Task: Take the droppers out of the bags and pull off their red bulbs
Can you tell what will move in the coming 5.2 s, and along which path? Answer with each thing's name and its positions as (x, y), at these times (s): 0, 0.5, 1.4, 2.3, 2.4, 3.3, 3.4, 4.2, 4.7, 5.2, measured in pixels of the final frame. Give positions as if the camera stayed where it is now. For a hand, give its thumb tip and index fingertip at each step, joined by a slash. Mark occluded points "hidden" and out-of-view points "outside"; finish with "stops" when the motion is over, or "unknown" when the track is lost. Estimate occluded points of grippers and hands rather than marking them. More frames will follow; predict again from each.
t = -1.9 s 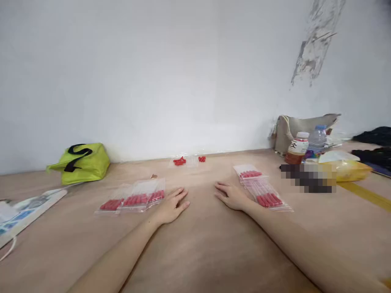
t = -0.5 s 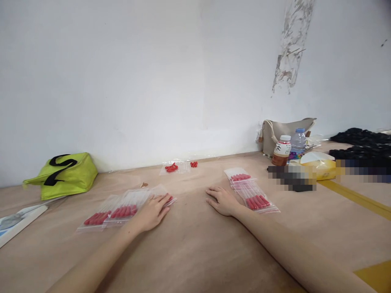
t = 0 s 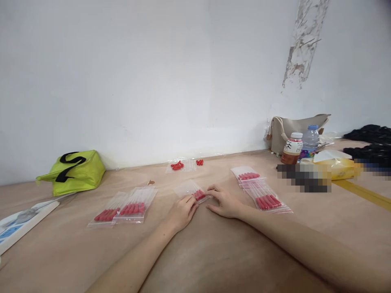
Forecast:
clear zip bag: (191, 192) (194, 192) (196, 192) (197, 191) (196, 192) (197, 194) (197, 195) (197, 200) (196, 204) (194, 204)
left hand: (197, 204)/(197, 208) (197, 204)/(201, 207) (194, 206)/(199, 205) (193, 204)/(196, 206) (194, 205)/(197, 208) (195, 206)/(195, 208) (197, 208)/(197, 211) (190, 205)/(193, 192) (188, 206)/(193, 200) (187, 206)/(189, 202)
right hand: (210, 206)/(202, 194) (203, 203)/(203, 205) (201, 203)/(201, 208) (201, 204)/(200, 207) (199, 204)/(196, 205) (204, 204)/(203, 203) (205, 201)/(204, 202) (209, 199)/(210, 196) (203, 208)/(204, 203) (206, 214)/(205, 200)

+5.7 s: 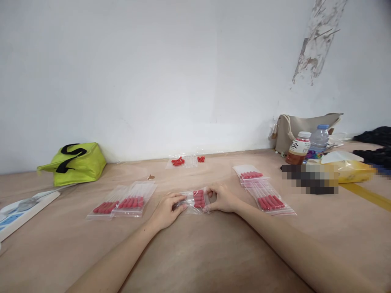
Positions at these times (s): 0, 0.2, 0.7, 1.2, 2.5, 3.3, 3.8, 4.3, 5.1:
three red-bulb droppers: hidden hidden (198, 200) (209, 193) (223, 183) stops
two red-bulb droppers: hidden hidden hidden (193, 193) (193, 193) (193, 198) (193, 201) (200, 203) (218, 169)
right hand: (205, 211)/(206, 197) (204, 211)/(204, 198) (205, 208)/(205, 201) (210, 195)/(211, 188) (222, 193)/(216, 189) (203, 202)/(206, 202) (200, 207)/(204, 201) (206, 207)/(208, 202) (226, 168)/(227, 165)

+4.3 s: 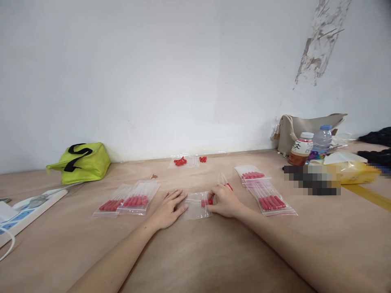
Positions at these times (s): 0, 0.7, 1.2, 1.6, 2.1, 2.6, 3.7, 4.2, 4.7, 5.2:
clear zip bag: (194, 206) (196, 205) (197, 206) (196, 206) (196, 206) (196, 206) (149, 185) stops
clear zip bag: (138, 198) (138, 198) (138, 198) (138, 198) (138, 198) (138, 198) (138, 202) (135, 202) (155, 206) (186, 193)
two red-bulb droppers: (202, 203) (220, 170) (213, 181) stops
right hand: (207, 207)/(210, 202) (227, 168)/(228, 165) (212, 192)/(207, 190) (219, 194)/(212, 192) (216, 194)/(213, 193) (209, 214)/(205, 212) (214, 209)/(212, 208) (214, 209)/(213, 208) (214, 209)/(213, 208) (203, 204)/(209, 199)

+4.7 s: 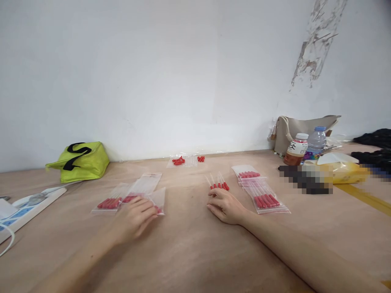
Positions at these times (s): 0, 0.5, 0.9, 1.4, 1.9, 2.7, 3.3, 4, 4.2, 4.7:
clear zip bag: (153, 203) (183, 192) (186, 198) (187, 195) (187, 196) (186, 193) (188, 199) (187, 206) (187, 204) (185, 204)
left hand: (154, 215)/(157, 217) (200, 200)/(199, 201) (198, 212)/(194, 201) (193, 205)/(195, 210) (193, 207)/(192, 209) (198, 200)/(199, 206) (191, 196)/(195, 192) (185, 214)/(187, 202) stops
right hand: (211, 207)/(209, 206) (199, 202)/(206, 197) (202, 193)/(205, 204) (204, 197)/(208, 197) (203, 199)/(203, 203) (201, 200)/(200, 202) (204, 201)/(206, 207) (202, 203)/(195, 203) (199, 207)/(195, 194) (197, 210)/(194, 201)

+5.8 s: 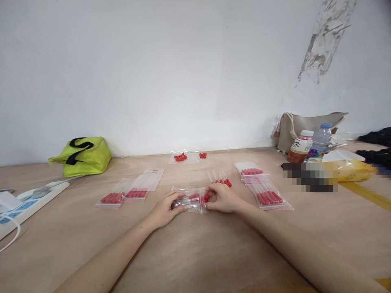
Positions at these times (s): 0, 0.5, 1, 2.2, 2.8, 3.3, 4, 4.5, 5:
three red-bulb droppers: (201, 200) (202, 204) (222, 180) (213, 183) (220, 178) (221, 178) hidden hidden hidden
two red-bulb droppers: hidden (189, 198) (189, 198) (189, 198) (189, 198) (189, 198) (189, 198) (197, 207) (204, 203)
right hand: (208, 206)/(207, 198) (211, 209)/(206, 199) (227, 181)/(226, 178) (211, 185)/(218, 185) (225, 175)/(225, 178) (222, 180)/(222, 178) (202, 202)/(203, 201) (200, 213)/(201, 204) (203, 211)/(204, 203)

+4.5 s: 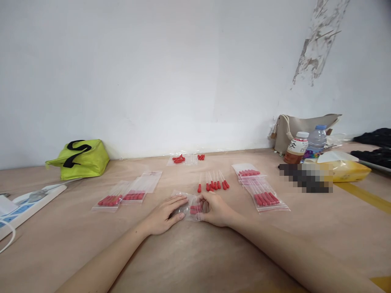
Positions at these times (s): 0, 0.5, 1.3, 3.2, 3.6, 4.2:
clear zip bag: (188, 206) (188, 206) (187, 206) (148, 180) stops
clear zip bag: (112, 196) (112, 196) (112, 196) (109, 200) (161, 200) (181, 199)
two red-bulb droppers: (192, 209) (200, 204) (222, 175) hidden hidden hidden
left hand: (183, 216)/(190, 201) (183, 214)/(189, 200) (184, 212)/(191, 199) (112, 191)/(107, 194) (156, 195)/(157, 195) (173, 212)/(168, 210)
right hand: (197, 215)/(198, 206) (200, 213)/(202, 205) (225, 174)/(220, 172) (213, 192)/(210, 192) (202, 200)/(199, 192) (209, 192)/(207, 190)

